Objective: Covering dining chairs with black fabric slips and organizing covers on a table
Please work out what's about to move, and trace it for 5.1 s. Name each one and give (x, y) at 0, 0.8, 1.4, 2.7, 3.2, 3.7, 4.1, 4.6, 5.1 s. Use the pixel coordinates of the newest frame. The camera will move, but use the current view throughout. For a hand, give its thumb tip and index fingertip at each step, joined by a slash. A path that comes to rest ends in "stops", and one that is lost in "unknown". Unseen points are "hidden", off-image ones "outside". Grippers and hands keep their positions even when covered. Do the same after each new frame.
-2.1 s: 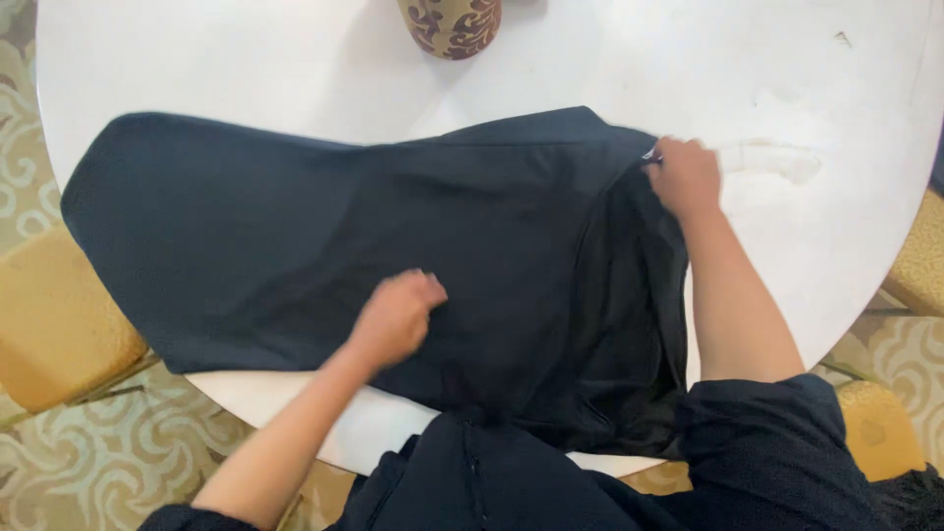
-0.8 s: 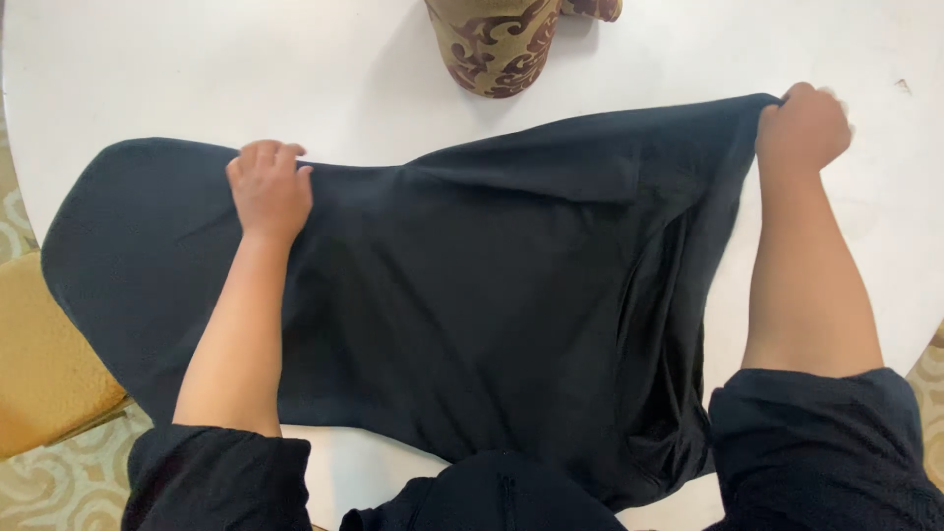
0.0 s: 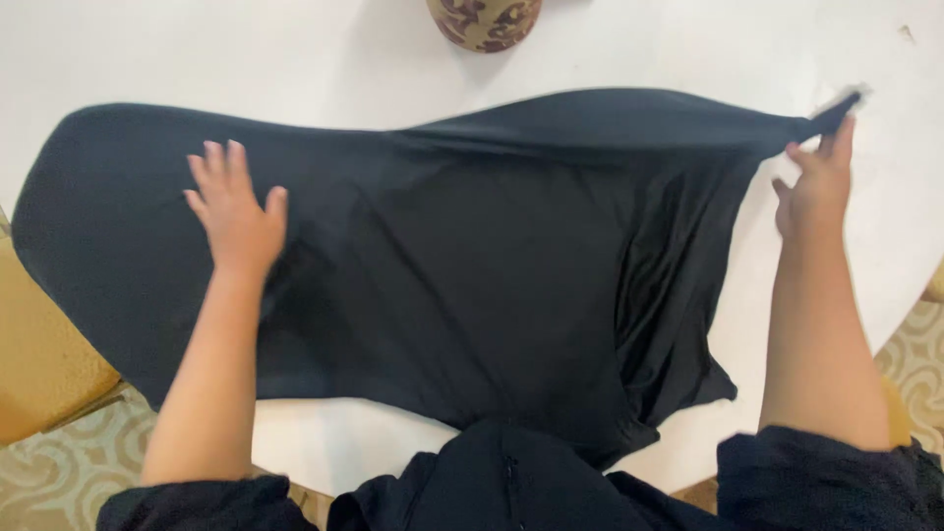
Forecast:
black fabric chair cover: (398, 265) (427, 277) (426, 288) (402, 316) (401, 292) (398, 275) (403, 296) (402, 296) (427, 304)
left hand: (279, 193)/(234, 149) (486, 481)/(517, 460) (554, 460)/(555, 451) (218, 418)/(205, 380) (115, 415)/(96, 376) (117, 395)/(76, 381) (428, 426)/(418, 399) (413, 433)/(402, 407) (310, 416)/(317, 416)
right hand: (794, 149)/(863, 115) (778, 437)/(793, 418) (676, 478)/(674, 468) (628, 474)/(621, 441) (625, 481)/(621, 454) (657, 450)/(651, 444) (620, 414)/(621, 400) (676, 454)/(689, 421) (800, 470)/(775, 447)

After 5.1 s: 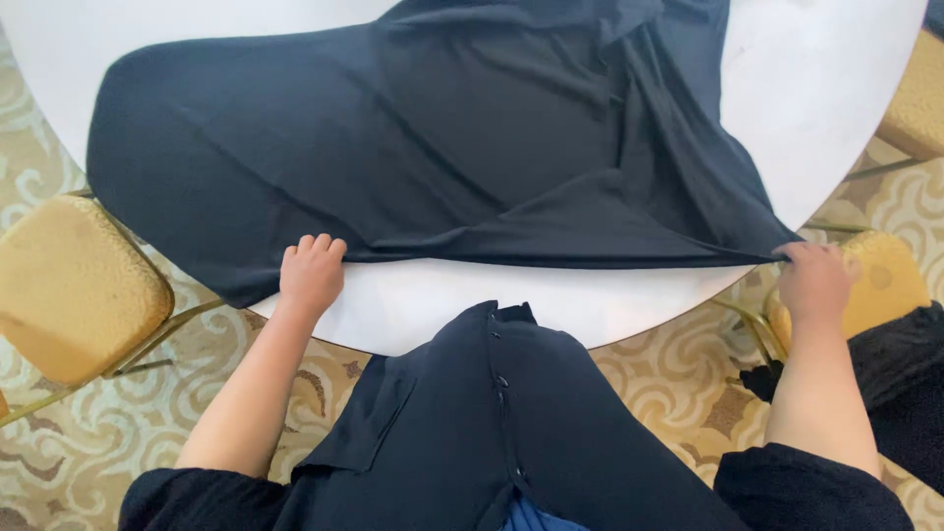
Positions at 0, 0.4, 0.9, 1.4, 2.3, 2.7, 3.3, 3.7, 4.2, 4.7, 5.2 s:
black fabric chair cover: (420, 148) (429, 152) (427, 157) (418, 150) (427, 153) (426, 158) (431, 163) (437, 148) (442, 156) (452, 158) (447, 163)
left hand: (330, 262)/(335, 261) (270, 288)/(272, 281) (198, 319)/(200, 314) (335, 59)/(333, 61) (392, 62)/(397, 46) (334, 72)/(333, 69) (437, 198)/(440, 177) (479, 221)/(473, 215) (429, 268)/(414, 247) (327, 300)/(329, 286) (251, 320)/(249, 290)
right hand: (796, 268)/(770, 255) (753, 232)/(744, 205) (726, 220)/(717, 222) outside (722, 117)/(711, 86) (762, 142)/(746, 110) (645, 263)/(656, 247) (692, 203)/(693, 192) (725, 183)/(732, 181) (813, 193)/(828, 181) (634, 159)/(645, 160)

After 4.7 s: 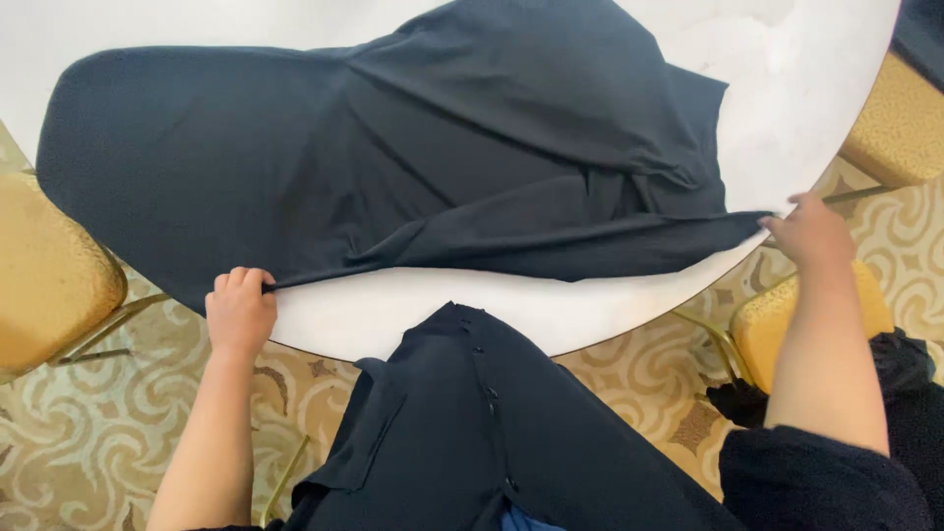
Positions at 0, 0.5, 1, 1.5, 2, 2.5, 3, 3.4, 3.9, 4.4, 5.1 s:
black fabric chair cover: (398, 155) (390, 160) (378, 153) (373, 154) (376, 160) (379, 151) (380, 150) (382, 147) (370, 149) (374, 154) (375, 160)
left hand: (262, 296)/(266, 281) (177, 313)/(175, 281) (166, 313)/(178, 293) (160, 321)/(148, 291) (373, 255)/(365, 219) (367, 241)/(360, 233) (354, 223)/(356, 223) (455, 229)/(454, 191) (425, 133)/(427, 105) (371, 56)/(366, 45) (300, 72)/(305, 62)
right hand: (766, 214)/(783, 203) (583, 168)/(594, 170) (588, 156)/(578, 104) (636, 98)/(642, 61) (692, 205)/(716, 168) (757, 129)/(778, 107) (738, 148)/(736, 138) (584, 106)/(552, 98) outside (582, 11)/outside (583, 181)/(568, 160)

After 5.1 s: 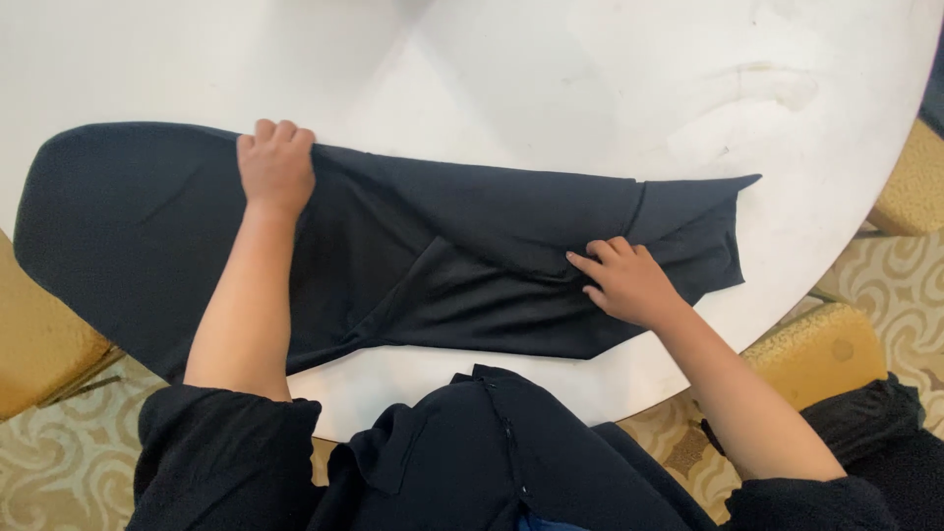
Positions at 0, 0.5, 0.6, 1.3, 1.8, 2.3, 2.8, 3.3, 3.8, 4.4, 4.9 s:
left hand: (298, 153)/(304, 144) (407, 197)/(405, 163) (434, 215)/(428, 172) (435, 217)/(429, 174) (426, 317)/(407, 295) (396, 350)/(388, 333) (366, 346)/(363, 337) (386, 343)/(394, 339) (441, 356)/(436, 339) (436, 334)/(435, 328) (392, 338)/(390, 333)
right hand: (591, 278)/(576, 255) (681, 205)/(685, 196) (703, 210)/(710, 204) (761, 228)/(776, 228) (577, 360)/(584, 332) (602, 286)/(601, 280) (629, 208)/(648, 215) (717, 310)/(713, 291) (580, 350)/(584, 332) (600, 315)/(597, 301) (597, 272)/(594, 259)

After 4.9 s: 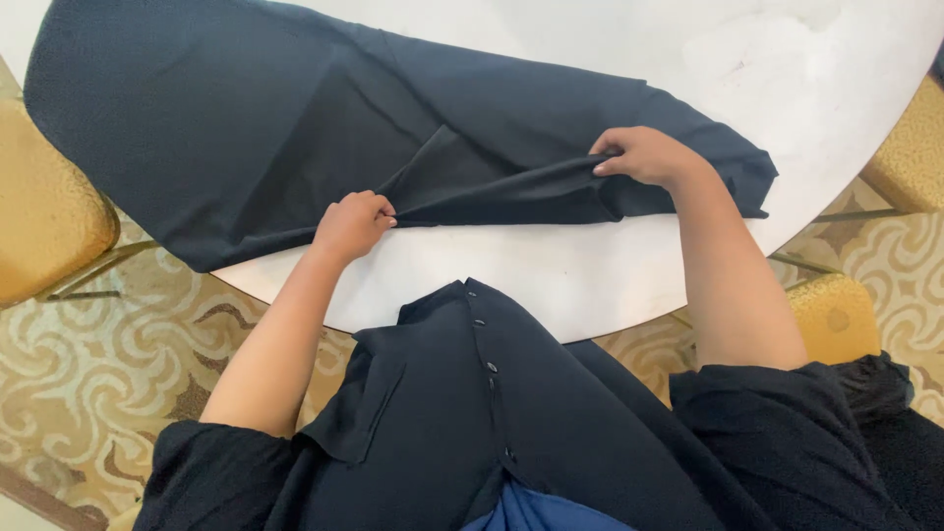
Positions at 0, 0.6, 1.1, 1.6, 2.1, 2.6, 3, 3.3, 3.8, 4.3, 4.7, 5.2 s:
black fabric chair cover: (376, 130) (376, 132) (378, 134) (371, 133) (375, 137) (480, 147) (495, 149) (487, 149) (466, 151) (460, 157) (462, 155) (473, 150)
left hand: (389, 221)/(388, 218) (365, 233)/(359, 225) (373, 236)/(363, 228) (363, 237)/(355, 225) (220, 266)/(208, 219) (233, 291)/(245, 246) (177, 187)/(142, 177) (214, 124)/(193, 122) (158, 89)/(134, 70) (238, 299)/(248, 275) (217, 265)/(216, 259) (201, 208)/(199, 200)
right hand: (597, 164)/(595, 154) (621, 178)/(622, 151) (724, 179)/(728, 139) (793, 143)/(808, 142) (581, 212)/(557, 195) (705, 223)/(677, 197) (530, 237)/(508, 215) (488, 218)/(485, 184) (484, 216)/(489, 178) (405, 263)/(403, 235) (534, 238)/(537, 223) (580, 237)/(587, 212)

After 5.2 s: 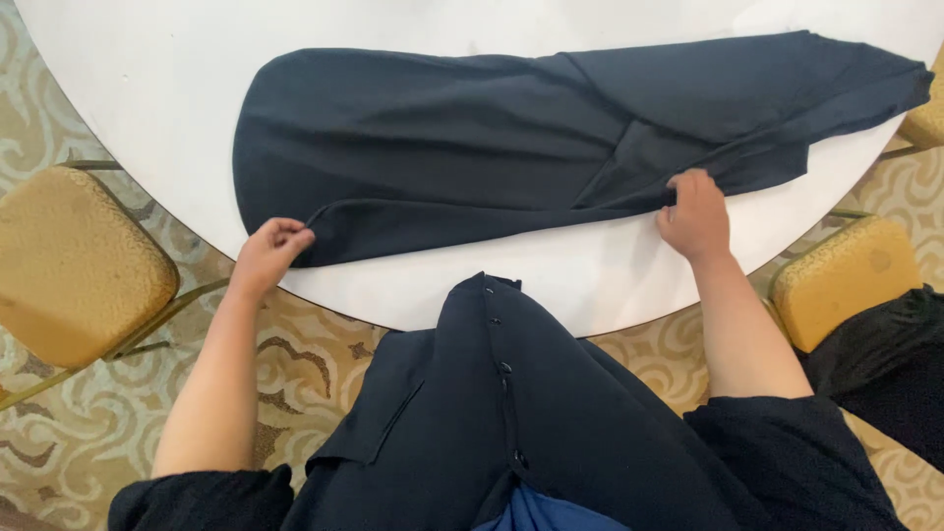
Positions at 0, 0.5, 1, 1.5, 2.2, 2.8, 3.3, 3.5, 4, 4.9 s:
black fabric chair cover: (561, 140) (564, 133) (566, 133) (571, 129) (566, 134) (561, 143) (564, 138) (556, 140) (558, 144) (531, 155)
left hand: (305, 236)/(299, 228) (290, 206)/(282, 205) (241, 153)/(244, 143) (300, 62)/(297, 54) (300, 178)/(296, 180) (245, 146)/(240, 145) (330, 183)/(325, 166) (307, 178)/(307, 175) (355, 223)/(350, 180) (477, 189)/(453, 156)
right hand: (664, 210)/(668, 184) (669, 204)/(672, 193) (689, 152)/(685, 145) (674, 148)/(683, 132) (674, 184)/(682, 167) (631, 80)/(628, 72) (624, 131)/(631, 97) (633, 130)/(641, 100) (683, 168)/(718, 143) (857, 79)/(885, 82)

